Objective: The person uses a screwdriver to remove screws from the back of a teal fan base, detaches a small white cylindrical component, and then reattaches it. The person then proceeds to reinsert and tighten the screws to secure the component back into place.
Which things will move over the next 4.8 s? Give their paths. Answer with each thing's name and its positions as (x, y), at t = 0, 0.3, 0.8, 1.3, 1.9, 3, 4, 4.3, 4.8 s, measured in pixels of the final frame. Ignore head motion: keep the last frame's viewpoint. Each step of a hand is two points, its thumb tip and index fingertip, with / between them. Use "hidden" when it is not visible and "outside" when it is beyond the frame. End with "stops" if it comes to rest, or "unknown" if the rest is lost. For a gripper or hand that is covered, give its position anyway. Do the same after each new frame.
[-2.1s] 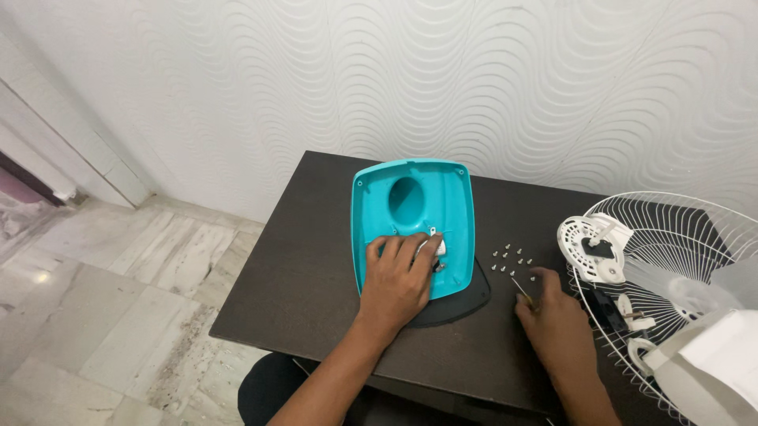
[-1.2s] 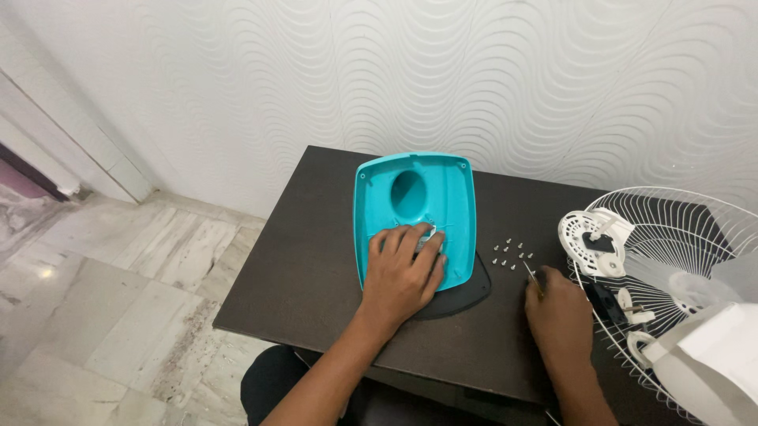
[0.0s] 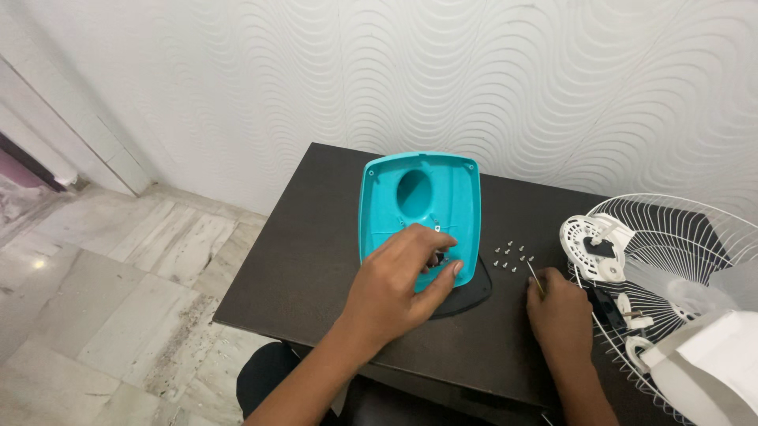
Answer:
white cylindrical capacitor: (435, 248) (436, 247) (439, 248) (441, 246) (449, 258) (452, 261) (452, 265) (452, 262) (448, 253)
yellow-handled screwdriver: (540, 285) (537, 284) (550, 292) (493, 258) (500, 266) (501, 266) (504, 266) (505, 265) (497, 261)
left hand: (454, 272)/(445, 256) (440, 268)/(441, 247) (434, 262)/(443, 238) (434, 264)/(441, 243) (445, 275)/(449, 259) (447, 277)/(454, 262) (447, 282)/(438, 258) (430, 264)/(425, 247) (440, 279)/(424, 246)
right hand: (531, 284)/(539, 283) (528, 285)/(538, 289) (526, 280)/(531, 277) (459, 249)/(465, 237) (465, 254)/(465, 245) (465, 255)/(465, 249) (467, 252)/(465, 243) (470, 249)/(468, 241) (463, 242)/(461, 235)

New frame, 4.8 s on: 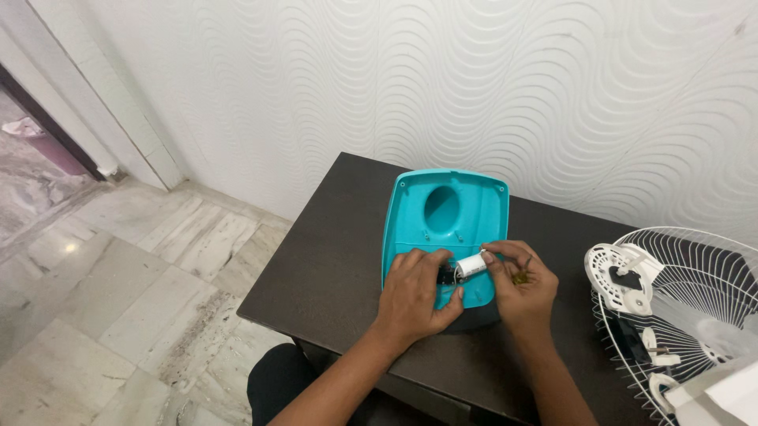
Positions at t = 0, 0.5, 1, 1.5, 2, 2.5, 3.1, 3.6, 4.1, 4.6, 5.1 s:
white cylindrical capacitor: (471, 265) (460, 264) (456, 258) (453, 258) (454, 257) (454, 257) (470, 271) (507, 301) (502, 298) (499, 304) (461, 263)
yellow-handled screwdriver: (520, 277) (508, 273) (502, 266) (503, 269) (503, 269) (503, 271) (517, 278) (560, 311) (556, 304) (553, 306) (512, 279)
left hand: (462, 290)/(448, 255) (452, 277)/(452, 256) (449, 271)/(452, 251) (445, 268)/(447, 249) (444, 265)/(446, 248) (447, 264)/(445, 248) (466, 284)/(467, 258) outside outside (528, 337)/(523, 300) (453, 276)/(456, 257)
right hand: (487, 256)/(485, 248) (472, 252)/(472, 245) (465, 249)/(467, 242) (465, 251)/(467, 245) (465, 249)/(468, 243) (466, 252)/(468, 244) (483, 258)/(481, 249) (525, 287)/(520, 278) (518, 284)/(513, 276) (513, 285)/(514, 275) (478, 260)/(487, 247)

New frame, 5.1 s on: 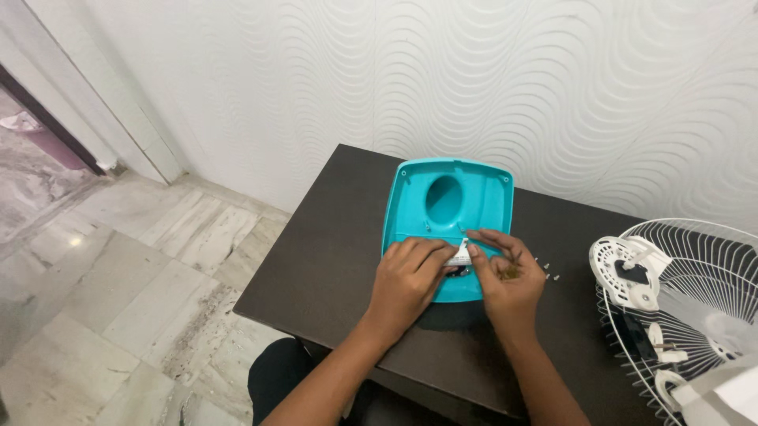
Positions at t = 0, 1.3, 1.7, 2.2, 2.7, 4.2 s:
yellow-handled screwdriver: (510, 271) (498, 269) (495, 281) (508, 253) (482, 234) (479, 230)
right hand: (475, 252)/(486, 239) (490, 268)/(497, 251) (485, 278)/(489, 261) (496, 261)/(492, 243) (466, 251)/(467, 236) (461, 245)/(467, 237)

